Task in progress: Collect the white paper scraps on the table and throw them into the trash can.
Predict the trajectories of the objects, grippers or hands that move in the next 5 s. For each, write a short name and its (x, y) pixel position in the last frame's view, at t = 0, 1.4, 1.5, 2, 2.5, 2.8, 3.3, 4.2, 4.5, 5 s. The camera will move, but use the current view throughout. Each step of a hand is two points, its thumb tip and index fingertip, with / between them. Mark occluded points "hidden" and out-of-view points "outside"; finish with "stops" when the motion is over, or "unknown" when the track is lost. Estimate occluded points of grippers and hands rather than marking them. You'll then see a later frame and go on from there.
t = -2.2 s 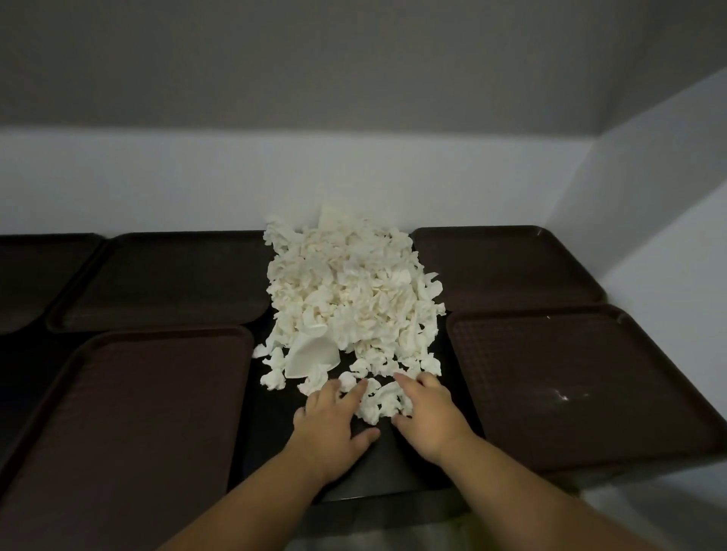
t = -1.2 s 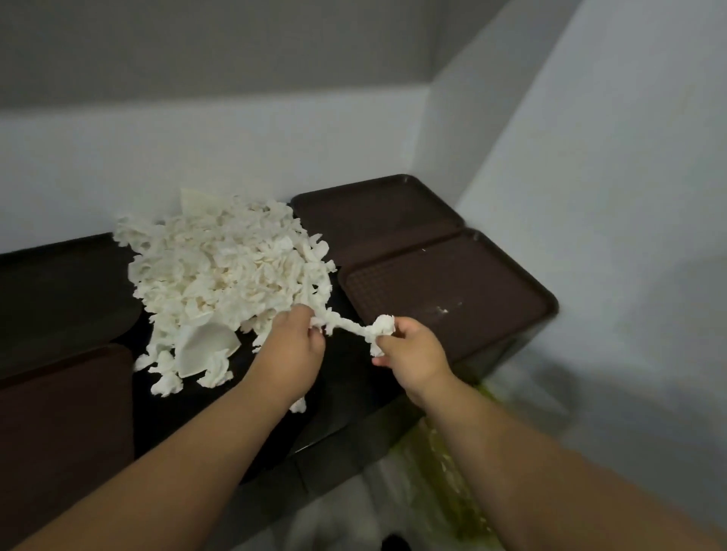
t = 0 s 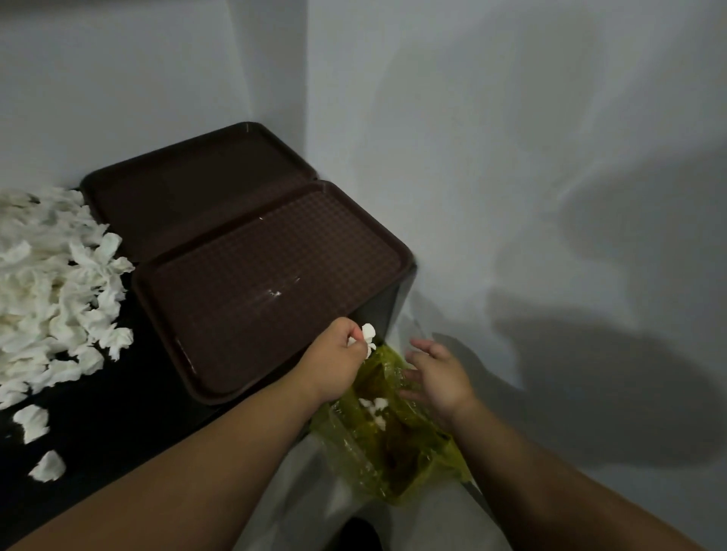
small wad of white paper scraps: (368, 336) (401, 393) (394, 414) hidden hidden hidden hidden hidden hidden hidden
small wad of white paper scraps: (48, 466) (48, 466) (48, 466) (48, 466) (48, 466) (24, 422) outside (230, 327) (308, 344) (353, 353)
crumpled white paper strip: hidden hidden hidden hidden (45, 377) (64, 373) (77, 389) (332, 293) (391, 360) hidden
left hand: (362, 340)/(361, 343) (382, 357)/(380, 337) (365, 357)/(366, 340) (65, 404)/(67, 377) (56, 485)/(20, 392) (20, 451)/(38, 419) outside (210, 335)/(225, 323) (302, 349)/(317, 338) (357, 357)/(367, 339)
right hand: (407, 352)/(408, 339) (413, 390)/(410, 372) (425, 402)/(418, 394) (298, 304)/(294, 295) (35, 400)/(42, 358) (55, 385)/(60, 359) (93, 378)/(91, 377) (340, 300)/(341, 302) (398, 365)/(399, 362) (408, 374)/(409, 371)

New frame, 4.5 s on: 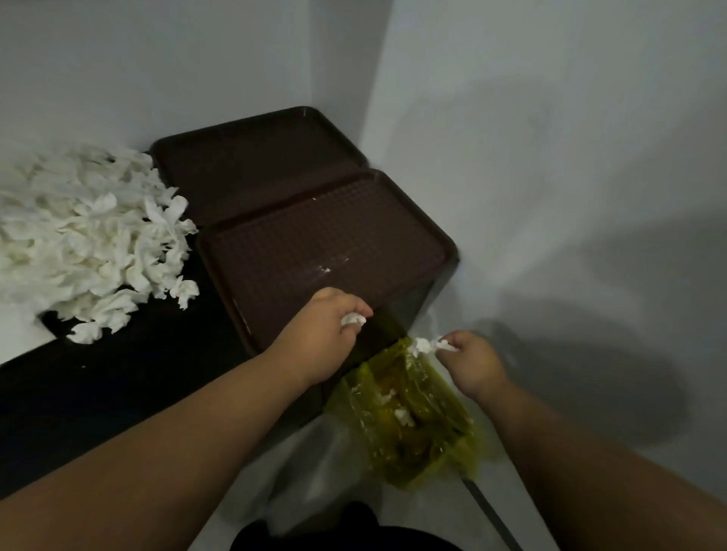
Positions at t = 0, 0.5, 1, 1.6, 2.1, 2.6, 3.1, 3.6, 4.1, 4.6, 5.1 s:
small wad of white paper scraps: (353, 320) (387, 337) (418, 337) (422, 383) (422, 383) (422, 383) (422, 383) (422, 383) (422, 383) (422, 383) hidden
small white paper scrap: (184, 292) (184, 292) (184, 292) (184, 292) (184, 292) (184, 292) (184, 292) (161, 297) (182, 305) (352, 284) (424, 372)
small wad of white paper scraps: hidden hidden hidden hidden hidden (83, 333) (83, 333) (109, 330) (66, 344) (285, 265) (423, 306)
left hand: (358, 321)/(373, 312) (403, 337)/(414, 321) (438, 338)/(446, 313) (425, 333)/(426, 312) (319, 319)/(329, 314) (12, 425)/outside (74, 379)/(48, 343) (114, 345)/(121, 321) (52, 348)/(61, 335) (272, 287)/(280, 281) (409, 315)/(420, 317)
right hand: (437, 351)/(437, 348) (444, 362)/(444, 360) (431, 324)/(427, 311) (438, 343)/(435, 337) (359, 274)/(356, 268) (153, 349)/(150, 330) (162, 317)/(159, 275) (161, 308)/(158, 312) (185, 305)/(188, 306) (356, 281)/(364, 283) (444, 337)/(448, 337)

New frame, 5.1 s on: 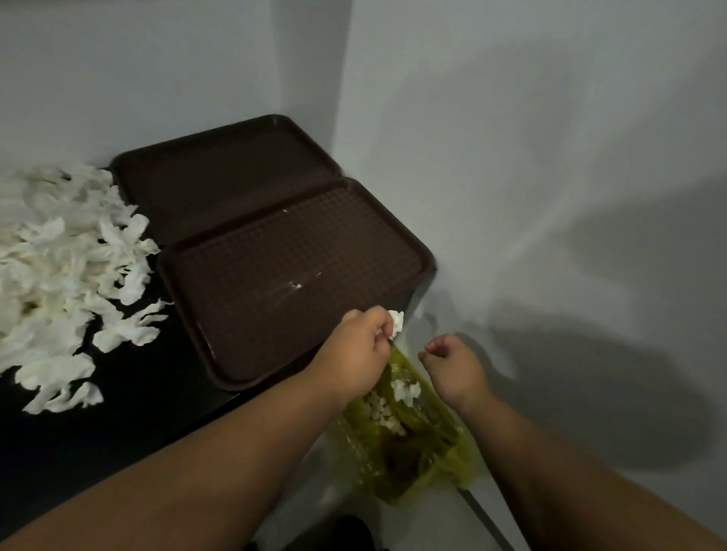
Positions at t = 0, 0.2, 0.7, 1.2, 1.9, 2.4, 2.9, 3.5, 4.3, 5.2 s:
small wad of white paper scraps: (394, 323) (409, 332) (430, 319) (404, 370) hidden hidden hidden hidden hidden hidden
crumpled white paper scrap: (128, 327) (128, 327) (128, 327) (128, 327) (128, 327) (128, 327) (101, 333) (138, 339) (412, 322) hidden
bunch of white paper scraps: (59, 382) (59, 382) (59, 382) (59, 382) (59, 382) (59, 382) (79, 375) (94, 368) (331, 294) (390, 342)
left hand: (380, 333)/(391, 335) (396, 341)/(406, 343) (440, 337)/(443, 311) (386, 344)/(377, 308) (213, 321)/(220, 315) (4, 424)/(1, 398) (71, 413)/(67, 385) (33, 389)/(40, 361) (308, 316)/(319, 306) (399, 340)/(401, 338)
right hand: (421, 352)/(425, 352) (421, 329)/(418, 330) (420, 328)/(413, 313) (434, 346)/(442, 339) (295, 289)/(292, 284) (118, 361)/(116, 333) (78, 347)/(81, 315) (125, 345)/(109, 342) (404, 326)/(408, 323) (441, 357)/(445, 342)

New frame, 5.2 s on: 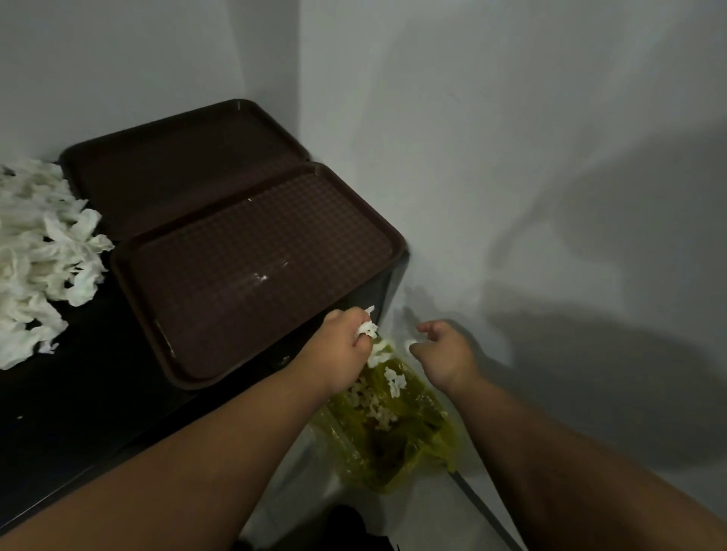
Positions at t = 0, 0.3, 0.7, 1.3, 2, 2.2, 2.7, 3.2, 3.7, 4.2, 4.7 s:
bunch of white paper scraps: (369, 331) (392, 334) (400, 329) (389, 383) stops
large folded white paper piece: outside outside outside outside outside outside outside outside outside outside (274, 327)
small white paper scrap: hidden hidden hidden (13, 346) (13, 346) (13, 346) (13, 346) (5, 347) outside (97, 298) (377, 328)
left hand: (367, 329)/(370, 326) (393, 333)/(401, 327) (409, 343)/(399, 301) (343, 345)/(343, 308) (49, 272)/(41, 255) outside outside outside outside outside (260, 339)/(251, 317)
right hand: (415, 343)/(419, 328) (396, 312)/(391, 313) (395, 312)/(393, 316) (411, 338)/(413, 352) (149, 220)/(145, 236) (6, 243)/outside outside outside outside (73, 316)/(63, 307) (373, 341)/(376, 339)

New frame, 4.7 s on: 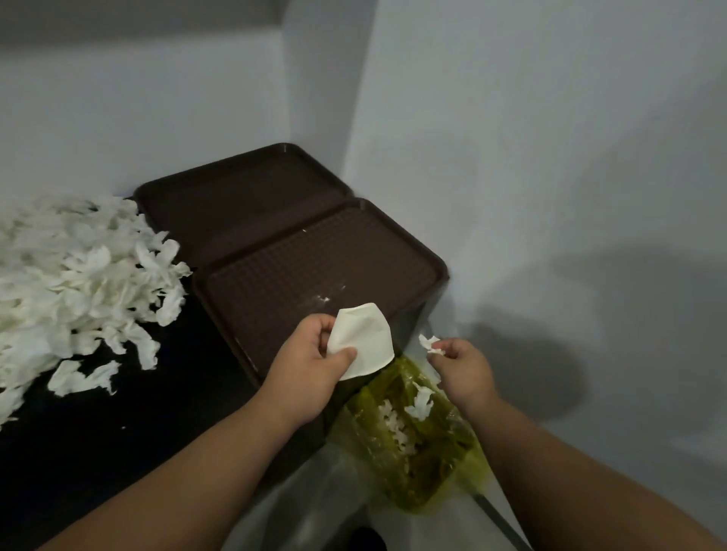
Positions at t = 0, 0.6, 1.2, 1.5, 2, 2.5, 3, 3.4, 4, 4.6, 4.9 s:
large folded white paper piece: (361, 340) (415, 344) (443, 376) (420, 413) hidden hidden hidden hidden hidden hidden hidden
bunch of white paper scraps: (83, 377) (83, 377) (83, 377) (83, 377) (83, 377) (83, 377) (83, 377) (94, 373) (148, 329) (419, 301) (446, 358)
small wad of white paper scraps: hidden hidden hidden hidden hidden outside outside (20, 414) (29, 400) (323, 285) (392, 321)
left hand: (351, 350)/(344, 330) (409, 347)/(403, 331) (418, 338)/(404, 309) (408, 340)/(404, 321) (328, 305)/(334, 296) (92, 393)/(89, 376) (22, 431)/outside (33, 432)/(18, 429) (47, 398)/(23, 402) (337, 281)/(342, 276) (404, 322)/(411, 312)
right hand: (432, 354)/(434, 353) (445, 332)/(440, 332) (446, 369)/(462, 351) (454, 380)/(455, 377) (382, 293)/(378, 297) (156, 339)/(157, 336) (95, 411)/(134, 341) (91, 379)/(102, 369) (175, 349)/(163, 346) (422, 315)/(426, 318) (452, 369)/(453, 368)

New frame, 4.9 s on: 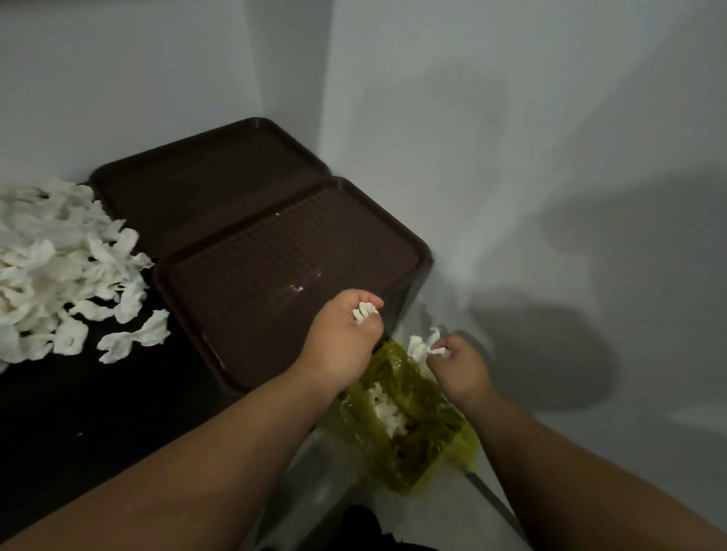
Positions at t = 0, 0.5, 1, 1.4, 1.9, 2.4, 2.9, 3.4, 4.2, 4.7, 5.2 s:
bunch of white paper scraps: (426, 347) (416, 389) hidden hidden hidden hidden hidden hidden hidden hidden hidden
small wad of white paper scraps: (363, 311) (383, 335) (421, 308) (418, 397) hidden hidden hidden hidden hidden hidden hidden
crumpled white paper strip: (134, 336) (134, 336) (134, 336) (134, 336) (134, 336) (134, 336) (134, 336) (81, 333) (140, 283) (399, 285) (428, 361)
bunch of white paper scraps: hidden hidden hidden hidden hidden outside outside outside outside (211, 260) (388, 284)
left hand: (375, 313)/(382, 302) (395, 335)/(400, 324) (427, 301)/(423, 295) (408, 323)/(405, 308) (381, 306)/(386, 296) (112, 330)/(122, 317) outside outside outside (199, 267)/(186, 246) (376, 291)/(379, 268)
right hand: (432, 357)/(433, 357) (436, 374)/(439, 368) (415, 316)/(406, 312) (437, 350)/(437, 342) (403, 283)/(397, 284) (172, 321)/(163, 308) (56, 365)/(88, 312) (62, 344)/(69, 323) (136, 292)/(136, 277) (397, 292)/(402, 293) (432, 363)/(441, 356)

